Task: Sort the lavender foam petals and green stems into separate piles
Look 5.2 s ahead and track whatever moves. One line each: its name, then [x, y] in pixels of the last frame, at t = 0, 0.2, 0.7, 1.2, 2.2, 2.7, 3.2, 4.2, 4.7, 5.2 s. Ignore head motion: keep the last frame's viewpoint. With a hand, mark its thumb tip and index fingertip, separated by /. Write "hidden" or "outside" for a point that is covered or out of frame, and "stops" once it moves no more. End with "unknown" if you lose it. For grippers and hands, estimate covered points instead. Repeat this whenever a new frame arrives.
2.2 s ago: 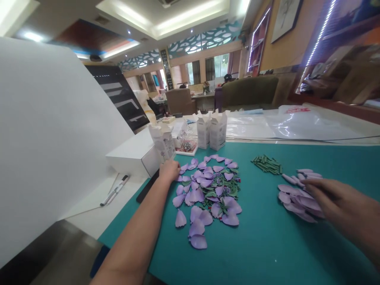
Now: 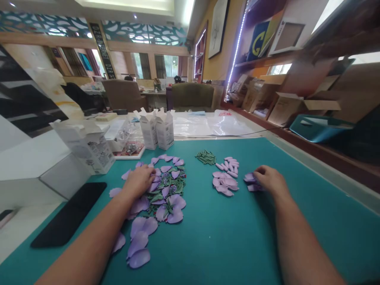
lavender foam petal: hidden hidden hidden [190, 199] [251, 177] [247, 176] [247, 177] [251, 184] hidden hidden
lavender foam petal: hidden hidden hidden hidden hidden hidden hidden [194, 201] [241, 171] [256, 175]
left hand: [153, 176]/[155, 176] [154, 177]/[154, 178] [153, 174]/[153, 177] [188, 198]/[188, 200] [153, 172]/[152, 175] [151, 172]/[150, 176] [149, 179]/[153, 179] [191, 203]/[189, 204] [147, 179]/[150, 178] [142, 185]/[144, 184]
right hand: [256, 174]/[254, 175] [257, 175]/[254, 176] [253, 168]/[251, 169] [193, 199]/[192, 198] [253, 172]/[252, 174] [243, 176]/[243, 175] unknown

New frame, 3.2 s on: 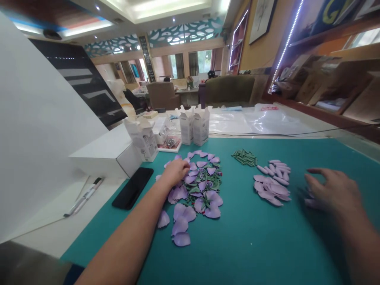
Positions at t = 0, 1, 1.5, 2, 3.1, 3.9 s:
lavender foam petal: [305, 186] [319, 195] hidden hidden hidden hidden
lavender foam petal: hidden [235, 199] [296, 177] [317, 186] hidden hidden
left hand: [187, 170]/[190, 170] [232, 201]/[228, 201] [186, 169]/[188, 170] [180, 174]/[182, 174] [191, 170]/[194, 171] [214, 179]/[212, 183]

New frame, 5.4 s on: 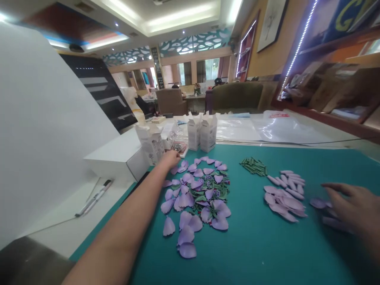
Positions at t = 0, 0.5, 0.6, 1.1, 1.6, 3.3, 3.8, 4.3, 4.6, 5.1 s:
lavender foam petal: hidden hidden hidden hidden hidden hidden hidden hidden [254, 210] [315, 185]
left hand: [180, 160]/[180, 160] [184, 162]/[181, 160] [185, 161]/[182, 159] [205, 162]/[208, 162] [265, 207]/[265, 197] [180, 168]/[180, 168] [184, 166]/[185, 165] [202, 171]/[204, 171] [248, 201]/[250, 201] [216, 177]/[216, 179]

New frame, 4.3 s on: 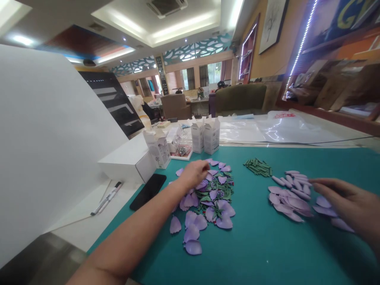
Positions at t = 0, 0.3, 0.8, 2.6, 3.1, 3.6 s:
lavender foam petal: hidden [256, 209] [318, 183] hidden hidden hidden
lavender foam petal: hidden [174, 184] [174, 184] [174, 184] [179, 177] [184, 170]
left hand: [205, 172]/[207, 172] [250, 200]/[252, 200] [218, 177]/[218, 179] [178, 174]/[180, 175] [179, 184]/[180, 183] [184, 171]/[185, 172]
right hand: [312, 187]/[308, 187] [265, 206]/[259, 200] [318, 182]/[315, 183] unknown

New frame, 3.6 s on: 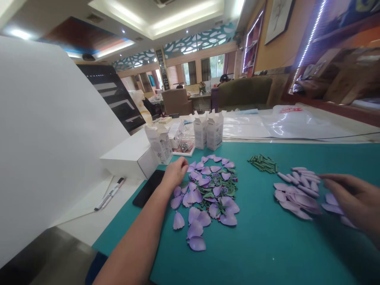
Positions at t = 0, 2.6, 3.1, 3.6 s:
lavender foam petal: hidden [178, 192] [190, 186] [206, 179]
left hand: [187, 167]/[188, 168] [178, 184]/[178, 186] [180, 194]/[181, 188] [207, 185]/[208, 174]

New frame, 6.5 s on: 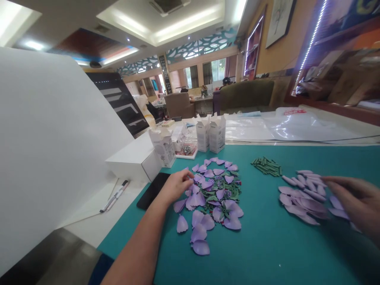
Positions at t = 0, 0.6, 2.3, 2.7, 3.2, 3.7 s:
lavender foam petal: [191, 180] [258, 204] hidden hidden hidden hidden
left hand: [193, 184]/[195, 182] [243, 198]/[245, 202] [189, 178]/[191, 177] [193, 192]/[195, 192] [204, 250]/[200, 242] [218, 210]/[217, 213]

